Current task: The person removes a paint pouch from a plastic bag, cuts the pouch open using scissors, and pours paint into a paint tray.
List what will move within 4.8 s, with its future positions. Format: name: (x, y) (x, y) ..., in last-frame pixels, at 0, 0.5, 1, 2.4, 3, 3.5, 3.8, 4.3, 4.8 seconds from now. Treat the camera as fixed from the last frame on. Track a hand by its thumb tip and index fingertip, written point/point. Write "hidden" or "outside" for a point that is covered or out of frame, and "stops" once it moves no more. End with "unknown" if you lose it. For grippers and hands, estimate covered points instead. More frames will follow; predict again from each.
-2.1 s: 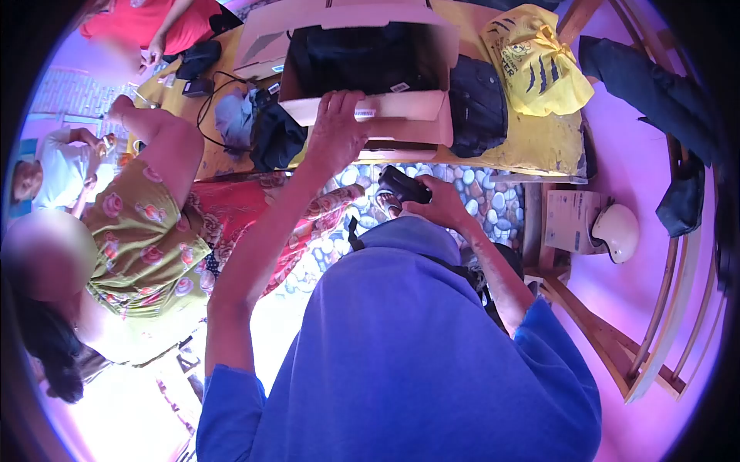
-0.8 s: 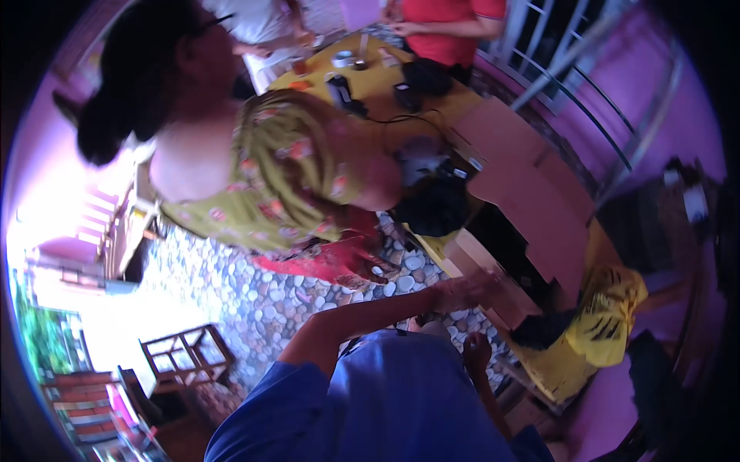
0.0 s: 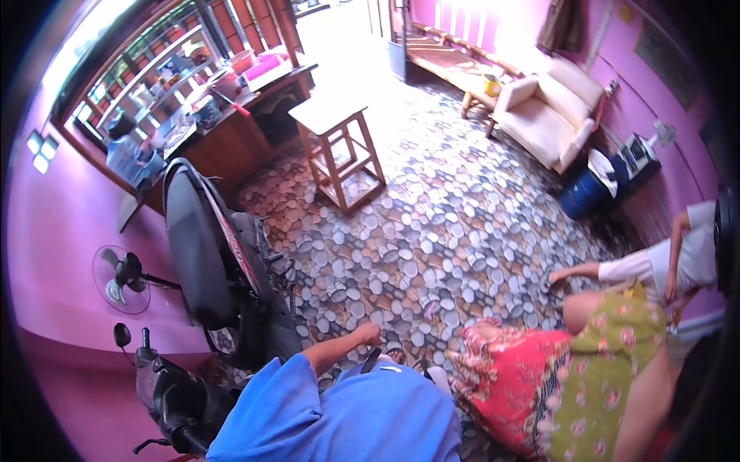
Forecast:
pink paint pouch: (264, 65) (264, 65) (264, 65) (264, 65) (264, 65) (273, 61) (273, 59) (271, 50) (270, 36)
left hand: (378, 344)/(374, 340) (381, 265)/(377, 264) (378, 196)/(375, 199) (326, 52)/(325, 56) (295, 43)/(293, 48) (260, 51)/(258, 57) (259, 53)/(261, 57) (258, 43)/(263, 43) (257, 26)/(262, 28)
right hand: (464, 390)/(466, 390) (484, 307)/(485, 309) (491, 199)/(491, 200) (373, 47)/(374, 49) (334, 34)/(335, 36) (294, 39)/(294, 43) (285, 42)/(287, 46) (283, 43)/(285, 45) (281, 37)/(283, 39)

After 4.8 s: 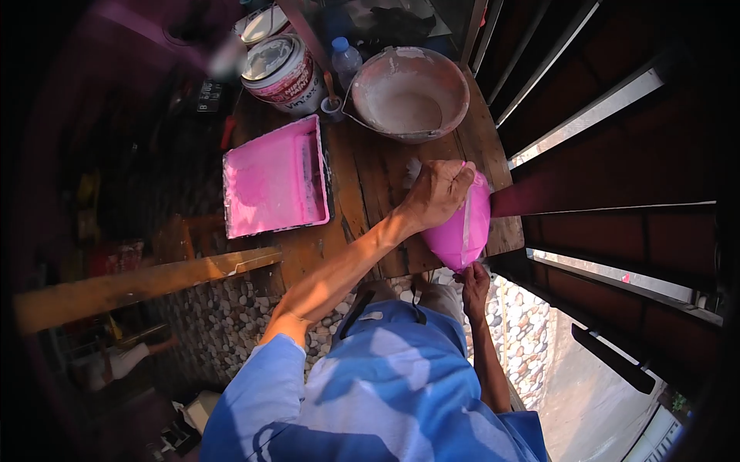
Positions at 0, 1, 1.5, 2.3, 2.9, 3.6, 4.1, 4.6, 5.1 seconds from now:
pink paint pouch: (460, 222) (422, 199) stops
pink-coated paint tray: (276, 177) (275, 181) (281, 180) (286, 220) (299, 239) (317, 239) (321, 229) (322, 222) (322, 222)
left hand: (476, 167)/(460, 190) (300, 270)/(304, 273) (279, 271)/(284, 270) (200, 310)/(229, 281) (258, 314)/(255, 299) (343, 306)/(346, 310) (356, 295)/(357, 289) (300, 147)/(294, 138) (312, 132)/(307, 120)
right hand: (469, 261)/(460, 265) (307, 224)/(310, 233) (324, 209)/(320, 211) (369, 219)/(368, 225) (383, 213)/(381, 220) (366, 186)/(369, 184) (369, 219)/(371, 202) (421, 263)/(424, 259) (427, 276)/(430, 272)

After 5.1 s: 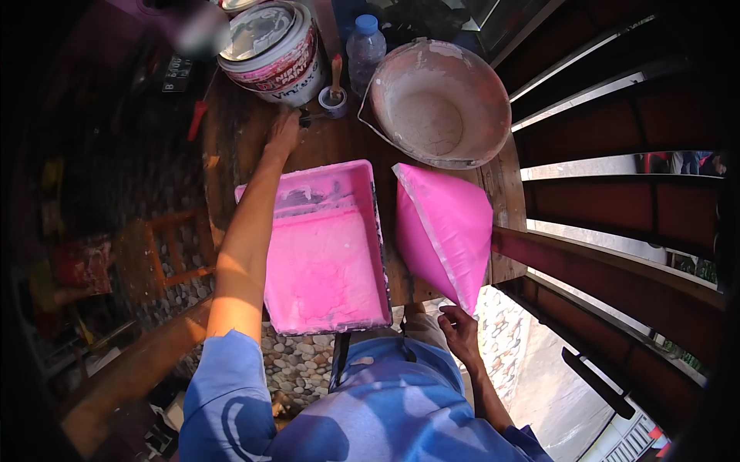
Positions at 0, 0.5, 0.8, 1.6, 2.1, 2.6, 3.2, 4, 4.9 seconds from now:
pink paint pouch: (444, 232) (444, 232) (444, 232) (443, 231) (452, 240) (489, 264) (455, 235) (441, 261) (442, 253)
black-handled scissors: (305, 118) (296, 132) (400, 265) (480, 320) (478, 304) (493, 285) (474, 270) (479, 296) (490, 270)
left hand: (304, 130)/(298, 113) (299, 145)/(279, 140) (393, 278)/(385, 273) (409, 163)/(386, 174) (428, 189)/(416, 208) (511, 238)/(494, 266) (459, 249)/(456, 269) (414, 259)/(415, 242) (440, 240)/(427, 238)
right hand: (442, 317)/(443, 310) (425, 317)/(425, 307) (396, 293)/(386, 285) (472, 320)/(483, 312) (470, 309)/(475, 304) (485, 290)/(489, 288) (446, 278)/(473, 256) (460, 283)/(479, 269) (464, 270)/(481, 252)

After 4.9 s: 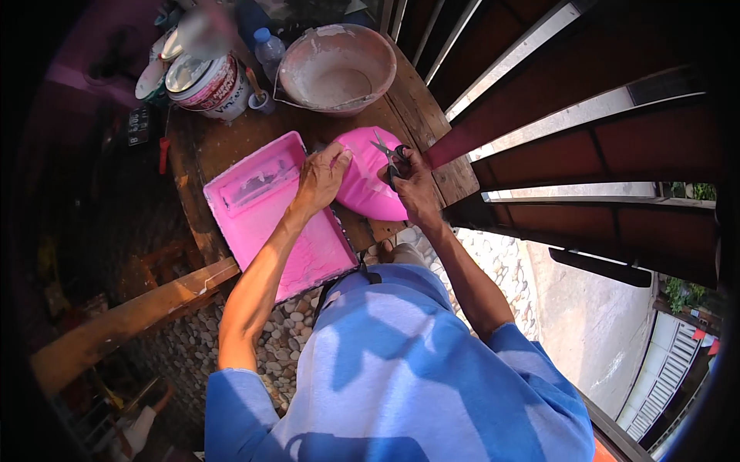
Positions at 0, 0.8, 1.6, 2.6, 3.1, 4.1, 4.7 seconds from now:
pink paint pouch: (369, 176) (383, 174) (378, 173) (382, 170) (404, 198) (383, 255) (358, 181)
black-handled scissors: (391, 156) (451, 192) stops
left hand: (348, 153)/(340, 158) (340, 154)/(334, 163) (338, 153)/(333, 158) (359, 136)/(351, 150) (387, 160)/(382, 183) (432, 293)/(425, 301) (362, 190)/(368, 206)
right hand: (384, 175)/(393, 156) (447, 202)/(461, 204) (443, 196)/(454, 202) (421, 197)/(421, 200) (453, 219)/(452, 223) (404, 218)/(410, 226) (348, 135)/(356, 144)

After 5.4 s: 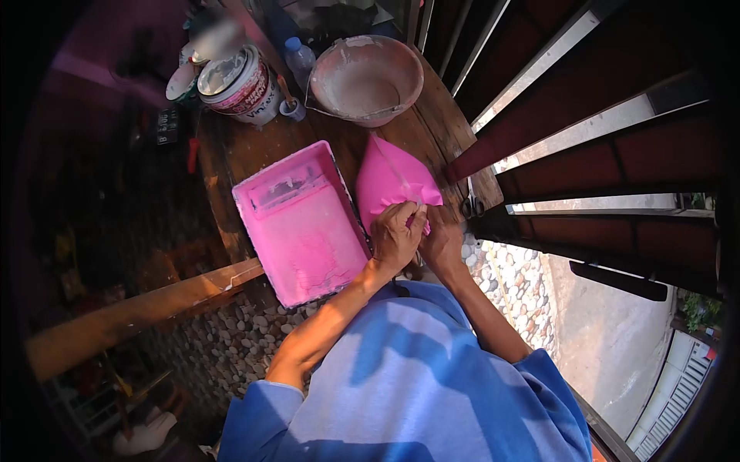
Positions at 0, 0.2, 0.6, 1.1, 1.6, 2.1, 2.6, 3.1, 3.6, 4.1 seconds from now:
pink paint pouch: (394, 182) (396, 178) (396, 190) (399, 191) (383, 168) (357, 151) (362, 152) (371, 168) (374, 172) (384, 172)
pink-coated paint tray: (302, 222) (302, 222) (302, 222) (302, 222) (302, 222) (302, 222) (302, 222) (302, 224) (265, 192) (288, 192)
paint-stained plastic bucket: (367, 80) (367, 80) (366, 78) (399, 65) stops
left hand: (421, 206)/(415, 213) (424, 200)/(415, 203) (357, 104)/(352, 114) (410, 124)/(404, 112) (412, 202)/(422, 192) (381, 125)/(382, 118) (395, 167)/(394, 166) (359, 229)/(343, 223) (218, 222)/(228, 215) (236, 238)/(248, 229)
right hand: (417, 223)/(423, 208) (426, 224)/(427, 214) (432, 228)/(429, 216) (434, 224)/(429, 212) (435, 198)/(429, 191) (381, 114)/(381, 111) (403, 160)/(406, 161) (418, 175)/(421, 179) (421, 179)/(422, 184) (424, 185)/(426, 188)

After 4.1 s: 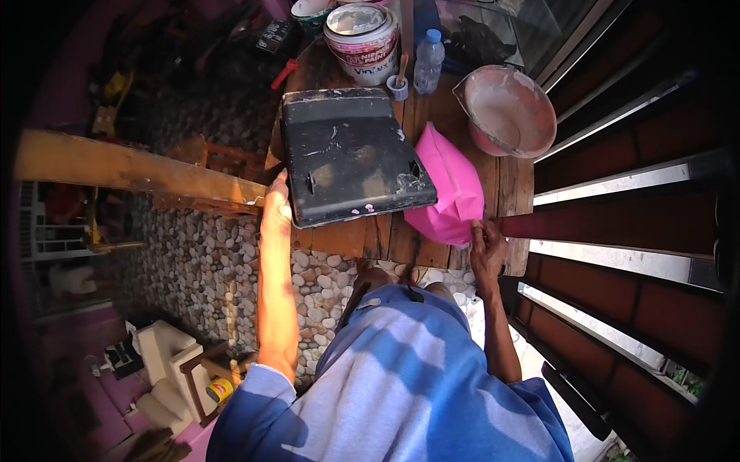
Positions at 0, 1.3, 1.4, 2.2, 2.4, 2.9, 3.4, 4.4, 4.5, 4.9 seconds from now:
pink paint pouch: (449, 191) (459, 187) (462, 187) (467, 203) (474, 209) (452, 198) (442, 190) (444, 191) (444, 191) (442, 183)
pink-coated paint tray: (350, 156) (352, 171) stops
black-handled scissors: (499, 260) (499, 260) (499, 260) (499, 259) (499, 260) (466, 278) (470, 263) (486, 247) (489, 230) (492, 214)
left hand: (284, 166)/(300, 165) (463, 233)/(472, 223) (467, 234)/(472, 229) (479, 212)/(473, 210) (480, 223)/(476, 219) (476, 209)/(471, 207) (471, 209)/(468, 206) (472, 211)/(471, 209) (472, 211)/(470, 210) (468, 217)/(469, 212)
right hand: (475, 222)/(474, 226) (471, 240)/(475, 238) (472, 242)/(476, 239) (492, 268)/(504, 270) (494, 269)/(504, 271) (464, 288)/(460, 285) (451, 265)/(471, 267) (470, 253)/(482, 247) (477, 237)/(492, 229) (478, 227)/(497, 216)

